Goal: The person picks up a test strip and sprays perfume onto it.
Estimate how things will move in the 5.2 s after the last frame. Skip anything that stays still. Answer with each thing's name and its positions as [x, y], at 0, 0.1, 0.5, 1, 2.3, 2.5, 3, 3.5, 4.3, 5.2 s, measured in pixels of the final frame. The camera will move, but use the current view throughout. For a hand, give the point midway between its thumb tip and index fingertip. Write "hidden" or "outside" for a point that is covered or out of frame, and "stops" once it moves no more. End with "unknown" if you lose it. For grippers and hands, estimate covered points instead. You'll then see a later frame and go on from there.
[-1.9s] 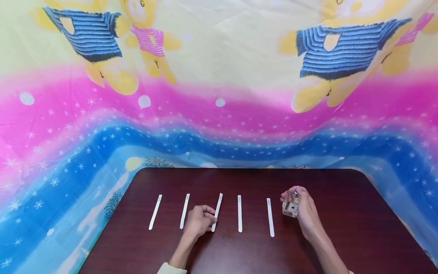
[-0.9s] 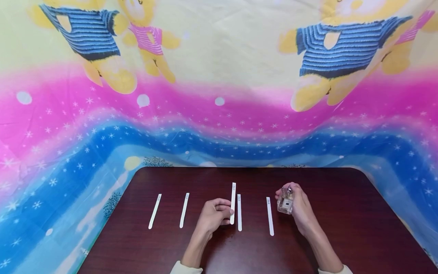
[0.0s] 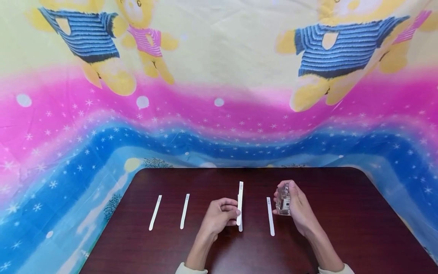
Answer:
white paper test strip: [240, 202] [240, 202] [242, 204] [252, 209] [260, 208] [261, 208] [260, 209] [252, 207] [224, 205] [214, 210]
glass perfume bottle: [284, 201] [285, 201] [286, 200] [285, 201] [276, 201] [275, 200] [275, 200] [277, 198] [281, 199] [281, 200]
left hand: [241, 210] [242, 209] [245, 211] [254, 216] [263, 214] [263, 214] [262, 215] [254, 214] [226, 212] [216, 216]
right hand: [287, 185] [287, 184] [289, 184] [288, 186] [274, 187] [274, 188] [274, 187] [278, 185] stops

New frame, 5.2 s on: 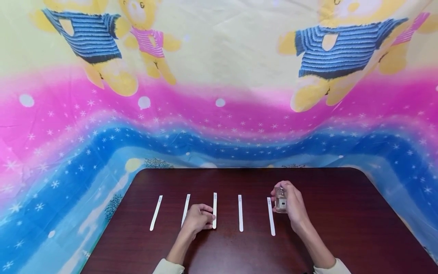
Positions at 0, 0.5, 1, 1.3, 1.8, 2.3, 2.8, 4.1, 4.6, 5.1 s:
white paper test strip: [241, 213] [241, 213] [241, 213] [241, 213] [241, 213] [241, 213] [241, 213] [253, 201] [251, 199] [250, 182]
left hand: [216, 216] [217, 216] [215, 216] [215, 216] [221, 211] [238, 214] [242, 213] [246, 218] [248, 219] [248, 212]
right hand: [282, 187] [283, 187] [284, 187] [286, 187] [285, 186] [286, 185] [290, 186] [291, 187] [289, 187] [287, 184]

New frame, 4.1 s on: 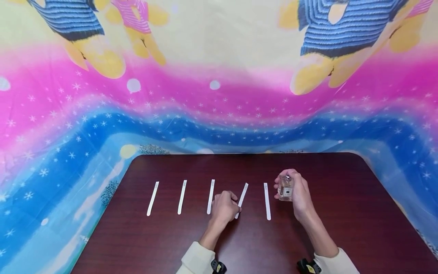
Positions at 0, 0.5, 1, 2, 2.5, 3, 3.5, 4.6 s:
white paper test strip: [242, 200] [241, 199] [243, 194] [243, 189] [249, 191] [255, 194] stops
glass perfume bottle: [286, 188] [284, 188] [283, 186] [281, 187] [280, 188] [277, 189] [273, 189] [280, 186]
left hand: [242, 206] [244, 206] [245, 200] [245, 197] [252, 199] [258, 202] stops
right hand: [288, 175] [286, 175] [284, 173] [282, 173] [281, 175] [278, 174] [274, 175] [281, 172]

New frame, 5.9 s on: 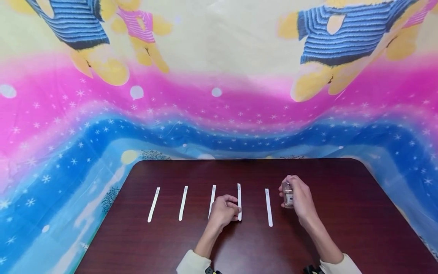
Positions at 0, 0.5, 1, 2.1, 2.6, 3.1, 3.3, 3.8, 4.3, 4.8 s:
white paper test strip: [268, 207] [268, 207] [268, 207] [268, 207] [268, 207] [270, 206] [271, 206] [277, 207] [287, 203] [290, 202]
glass perfume bottle: [288, 195] [294, 196] [297, 196] [304, 198] [306, 198] [306, 198] [305, 198] [304, 197] [311, 198] [314, 198]
left hand: [242, 208] [240, 209] [238, 209] [262, 211] [271, 212] [271, 214] [269, 213] [278, 216] [290, 211] [294, 210]
right hand: [289, 181] [296, 181] [297, 182] [305, 183] [306, 183] [306, 183] [305, 183] [305, 182] [311, 183] [315, 183]

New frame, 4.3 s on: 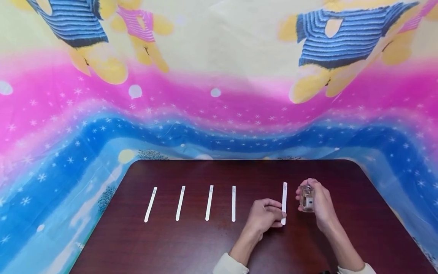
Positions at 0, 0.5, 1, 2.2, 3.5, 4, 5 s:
white paper test strip: [284, 203] [287, 202] [289, 203] [276, 204] [268, 206] stops
left hand: [287, 211] [291, 210] [293, 211] [280, 211] [271, 214] [264, 210] [219, 208]
right hand: [308, 184] [312, 184] [312, 185] [307, 185] [303, 191] [305, 192] [304, 200]

